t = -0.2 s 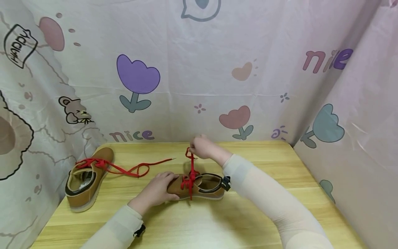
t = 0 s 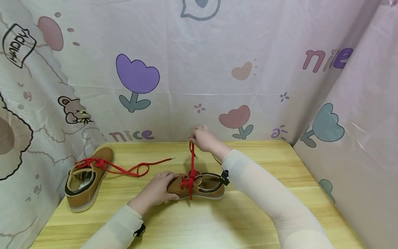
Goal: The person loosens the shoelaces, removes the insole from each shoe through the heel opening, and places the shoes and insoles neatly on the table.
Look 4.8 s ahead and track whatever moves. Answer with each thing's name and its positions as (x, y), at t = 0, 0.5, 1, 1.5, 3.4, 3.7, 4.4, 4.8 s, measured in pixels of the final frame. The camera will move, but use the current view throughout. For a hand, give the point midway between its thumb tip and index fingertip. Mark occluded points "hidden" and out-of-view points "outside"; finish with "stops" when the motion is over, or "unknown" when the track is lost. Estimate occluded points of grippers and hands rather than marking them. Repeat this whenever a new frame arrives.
red shoelace: (192, 172) (191, 172) (189, 177) (188, 179) (194, 171) (195, 170) (192, 174) (188, 177)
right hand: (187, 143) (186, 137) (184, 160) (184, 180) (196, 128) (202, 120) (190, 157) (188, 173)

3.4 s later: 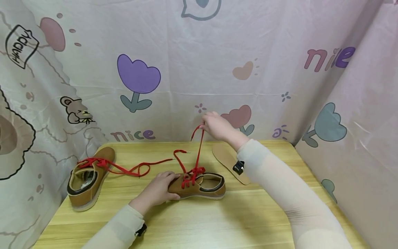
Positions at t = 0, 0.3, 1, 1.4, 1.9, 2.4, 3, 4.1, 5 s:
red shoelace: (195, 171) (196, 170) (193, 173) (189, 177) (189, 177) (188, 177) (190, 170) (189, 172) (188, 173)
right hand: (197, 128) (203, 120) (191, 157) (189, 173) (188, 178) (186, 178) (187, 147) (193, 149) (189, 178)

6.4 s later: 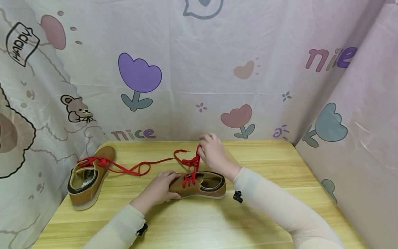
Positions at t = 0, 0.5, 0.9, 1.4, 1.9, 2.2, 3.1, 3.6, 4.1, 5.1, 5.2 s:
red shoelace: (193, 165) (200, 162) (202, 163) (199, 170) (198, 171) (198, 171) (201, 160) (203, 162) (199, 166) stops
right hand: (195, 148) (213, 128) (222, 131) (213, 148) (204, 169) (202, 172) (207, 132) (201, 125) (200, 149) (203, 172) (203, 174)

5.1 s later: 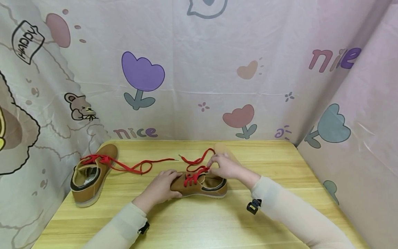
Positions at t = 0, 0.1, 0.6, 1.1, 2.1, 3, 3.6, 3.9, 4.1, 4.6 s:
left hand: (178, 186) (178, 186) (178, 186) (178, 184) (177, 176) (174, 166) (180, 161) (180, 160) (178, 163) (178, 165)
right hand: (205, 172) (205, 174) (207, 177) (207, 178) (207, 181) (205, 181) (203, 184) stops

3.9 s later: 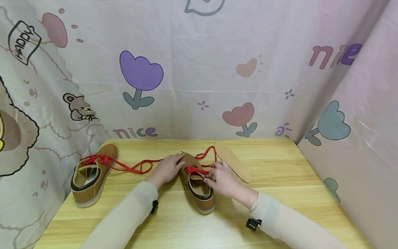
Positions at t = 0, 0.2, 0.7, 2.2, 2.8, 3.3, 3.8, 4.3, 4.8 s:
left hand: (180, 159) (178, 162) (178, 165) (181, 158) (180, 171) (174, 172) (177, 171) (176, 165) (170, 166)
right hand: (203, 183) (202, 181) (201, 182) (197, 179) (196, 172) (204, 172) (199, 170) (198, 165) (205, 165)

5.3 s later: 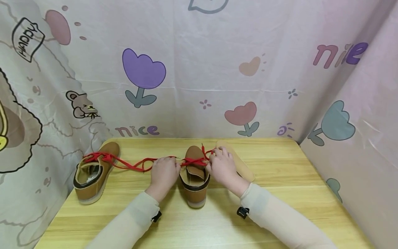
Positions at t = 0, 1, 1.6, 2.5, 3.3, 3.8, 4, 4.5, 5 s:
left hand: (172, 166) (176, 162) (183, 151) (182, 157) (183, 156) (178, 161) (177, 162) (178, 162) (174, 170)
right hand: (206, 164) (201, 171) (202, 177) (207, 175) (211, 178) (211, 174) (211, 174) (217, 178) (216, 174)

